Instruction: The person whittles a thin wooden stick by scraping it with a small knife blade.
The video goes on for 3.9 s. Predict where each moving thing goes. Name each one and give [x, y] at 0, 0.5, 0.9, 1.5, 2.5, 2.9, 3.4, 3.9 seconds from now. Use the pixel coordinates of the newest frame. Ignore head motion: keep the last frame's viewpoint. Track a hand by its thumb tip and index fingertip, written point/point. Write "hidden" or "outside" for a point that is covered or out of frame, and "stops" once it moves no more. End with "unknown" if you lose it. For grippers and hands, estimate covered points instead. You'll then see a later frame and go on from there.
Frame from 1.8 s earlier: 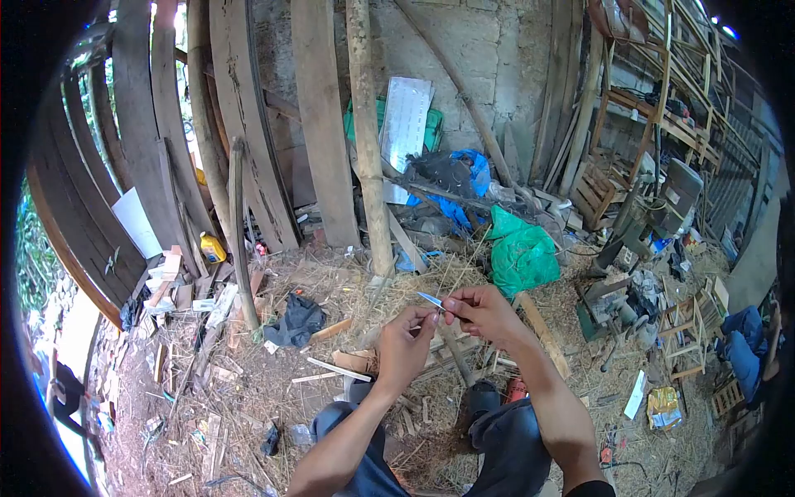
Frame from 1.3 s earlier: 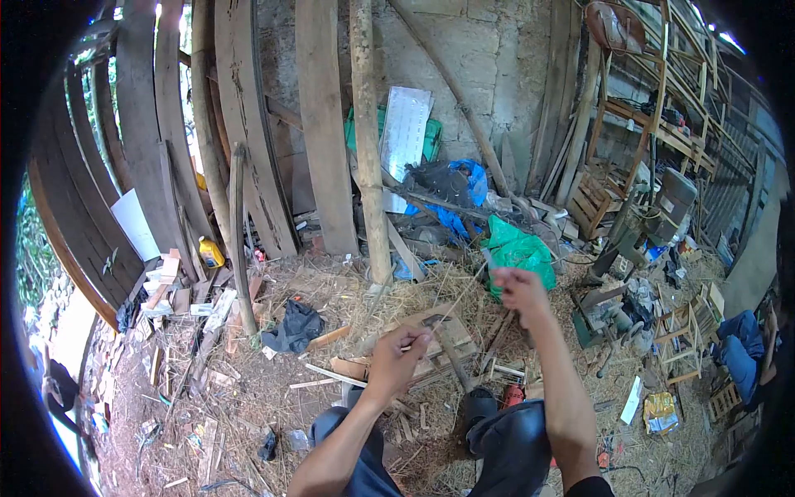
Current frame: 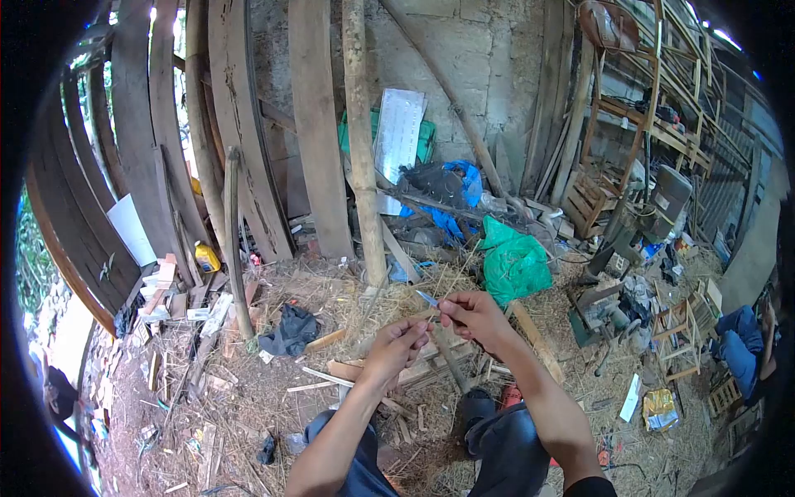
small knife with dark handle: [436, 304] [441, 299] [441, 299] [446, 294] [432, 313] [446, 301] [486, 267] [448, 289]
right hand: [443, 304]/[440, 313] [448, 299]/[446, 309] [448, 299]/[447, 309] [452, 298]/[447, 307] [438, 315]/[438, 328] [454, 302]/[450, 310] [487, 273]/[474, 275] [458, 293]/[450, 299]

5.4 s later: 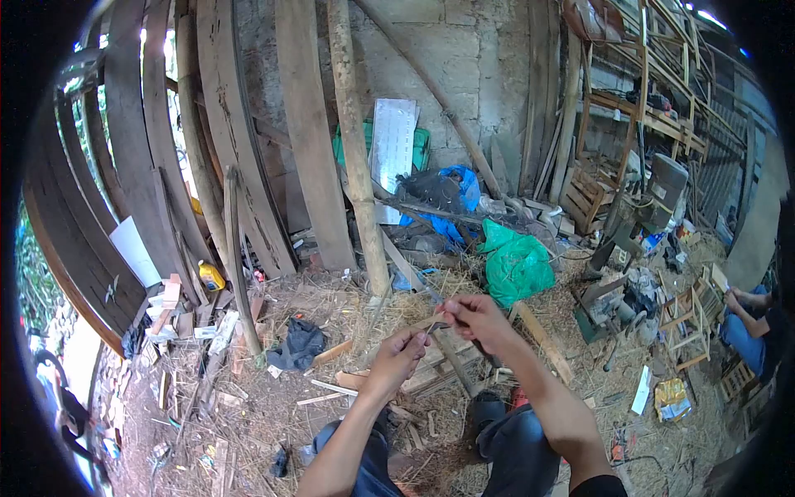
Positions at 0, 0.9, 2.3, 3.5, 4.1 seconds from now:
thin wooden stick: [452, 293] [461, 313] [464, 300] [433, 300] [462, 307]
small knife with dark handle: [441, 304] [525, 277] [464, 294] [494, 280] [462, 297]
left hand: [424, 336]/[427, 346] [431, 343]/[433, 354] [437, 335]/[440, 345] [413, 332]/[413, 335] [438, 340]/[435, 335]
right hand: [449, 304]/[440, 308] [518, 269]/[510, 268] [469, 290]/[463, 299] [502, 284]/[496, 283] [467, 294]/[465, 307]

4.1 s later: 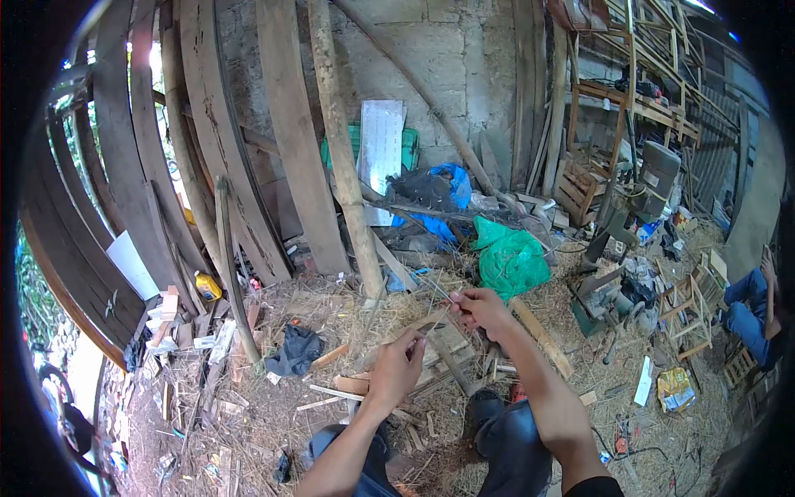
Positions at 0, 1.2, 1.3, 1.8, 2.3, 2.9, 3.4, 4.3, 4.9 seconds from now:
thin wooden stick: [447, 308] [439, 312] [433, 312] [441, 310] [451, 309] [434, 307] [451, 307] [435, 309] [414, 309]
small knife with dark handle: [448, 298] [465, 284] [504, 270] [446, 295] [459, 292] [440, 293] [463, 281] [444, 291] [497, 273]
left hand: [424, 342]/[421, 338] [419, 343]/[414, 343] [411, 348]/[406, 350] [418, 342]/[414, 342] [433, 338]/[427, 339] [411, 333]/[410, 336] [431, 335]/[433, 343] [409, 338]/[412, 346] [404, 340]/[407, 351]
right hand: [454, 294]/[453, 308] [470, 280]/[462, 286] [498, 271]/[491, 275] [453, 294]/[445, 300] [463, 290]/[457, 298] [448, 292]/[439, 294] [468, 283]/[460, 289] [446, 297]/[436, 300] [498, 270]/[489, 275]

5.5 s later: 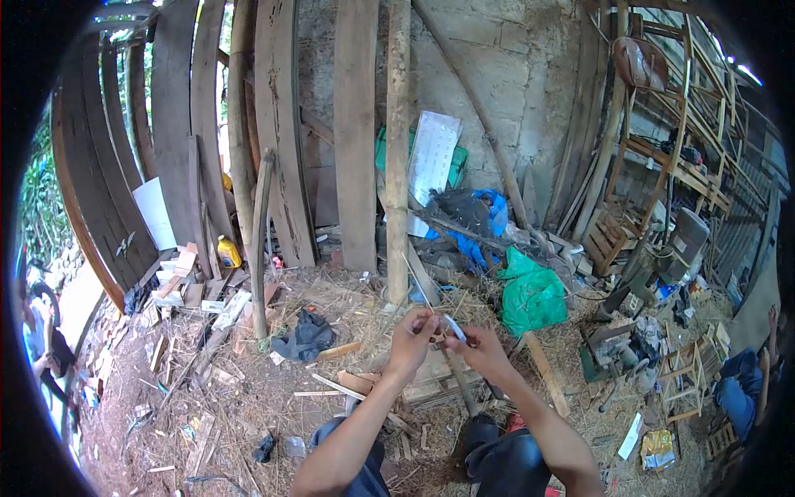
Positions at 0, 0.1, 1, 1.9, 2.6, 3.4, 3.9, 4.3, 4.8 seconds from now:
thin wooden stick: [420, 288] [414, 288] [473, 280] [495, 308] [505, 323] [486, 318] [495, 328] [487, 307] [498, 308]
small knife with dark handle: [458, 333] [455, 334] [508, 305] [473, 323] [529, 306] [458, 334] [511, 315] [466, 332] [480, 326]
left hand: [436, 317]/[437, 316] [433, 317]/[434, 316] [437, 338]/[438, 332] [459, 347]/[456, 347] [447, 365]/[444, 359] [455, 345]/[455, 346] [449, 359]/[449, 362] [455, 347]/[458, 353] [463, 354]/[464, 357]
right hand: [450, 342]/[449, 342] [446, 347]/[448, 350] [504, 319]/[506, 304] [480, 324]/[474, 331] [532, 306]/[524, 310] [470, 333]/[463, 339] [517, 315]/[509, 318] [471, 333]/[467, 338] [487, 324]/[482, 333]

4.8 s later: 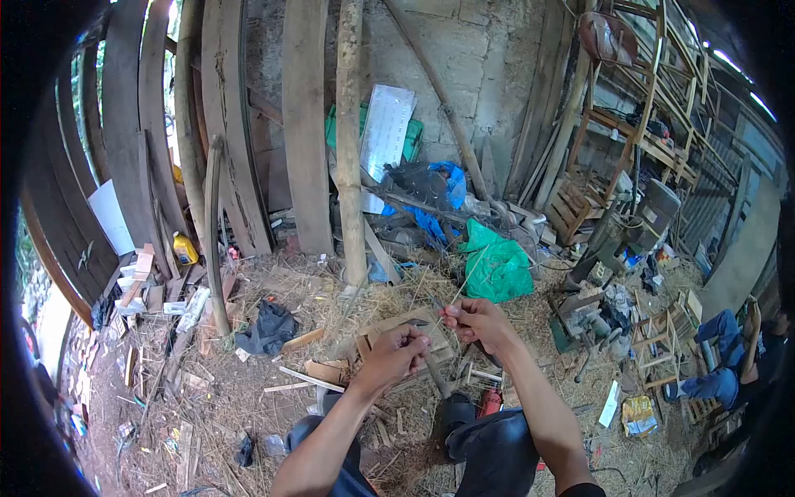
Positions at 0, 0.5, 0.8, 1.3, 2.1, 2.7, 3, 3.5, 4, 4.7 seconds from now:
thin wooden stick: [461, 288] [448, 297] [453, 299] [468, 316] [450, 286] [459, 306] [451, 287] [460, 310] [455, 289] [454, 291]
small knife with dark handle: [443, 309] [435, 318] [439, 312] [491, 280] [429, 315] [474, 290] [424, 313] [498, 282] [424, 313] [419, 319]
left hand: [427, 341]/[429, 344] [420, 348]/[420, 351] [421, 348]/[421, 351] [425, 364]/[425, 368] [415, 340]/[413, 340] [409, 348]/[407, 350] [413, 337]/[410, 338] [406, 352]/[407, 355] [412, 337]/[409, 336] [415, 337]/[412, 334]
right hand: [451, 306]/[446, 316] [436, 316]/[439, 327] [444, 312]/[445, 325] [494, 279]/[489, 286] [439, 310]/[435, 319] [479, 293]/[475, 295] [433, 317]/[429, 323] [501, 282]/[495, 283] [436, 313]/[431, 320] [425, 324]/[425, 334]

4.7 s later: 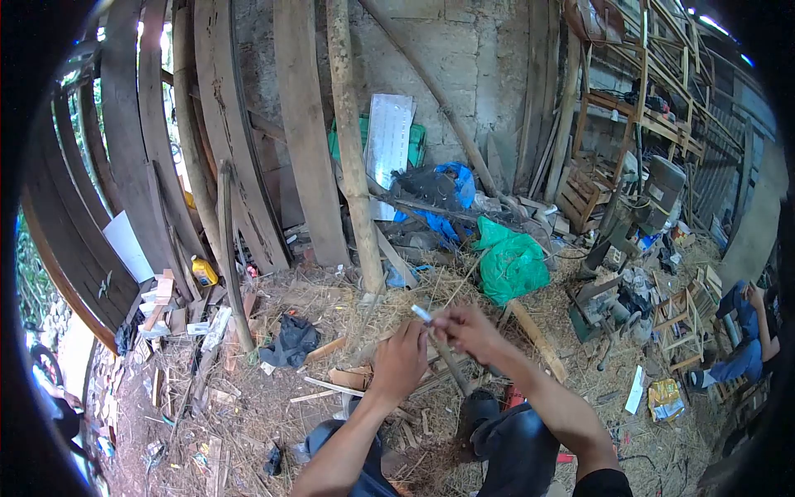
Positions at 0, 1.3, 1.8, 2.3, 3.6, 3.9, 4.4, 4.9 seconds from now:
thin wooden stick: [460, 288] [453, 296] [451, 289] [459, 285] [453, 292] [456, 303] [454, 310] [431, 282]
small knife with dark handle: [429, 318] [462, 291] [451, 293] [443, 313] [435, 310] [461, 300] [472, 287] [463, 303]
left hand: [425, 335]/[422, 333] [415, 339]/[413, 335] [431, 332]/[431, 336] [429, 331]/[432, 339] [423, 335]/[425, 337] [420, 339]/[421, 343] [423, 345]/[424, 346] [402, 330]/[405, 332]
right hand: [435, 322]/[436, 332] [463, 290]/[460, 298] [456, 296]/[452, 300] [453, 308]/[445, 314] [442, 310]/[433, 315] [468, 296]/[460, 302] [475, 284]/[470, 294] [467, 307]/[465, 307]

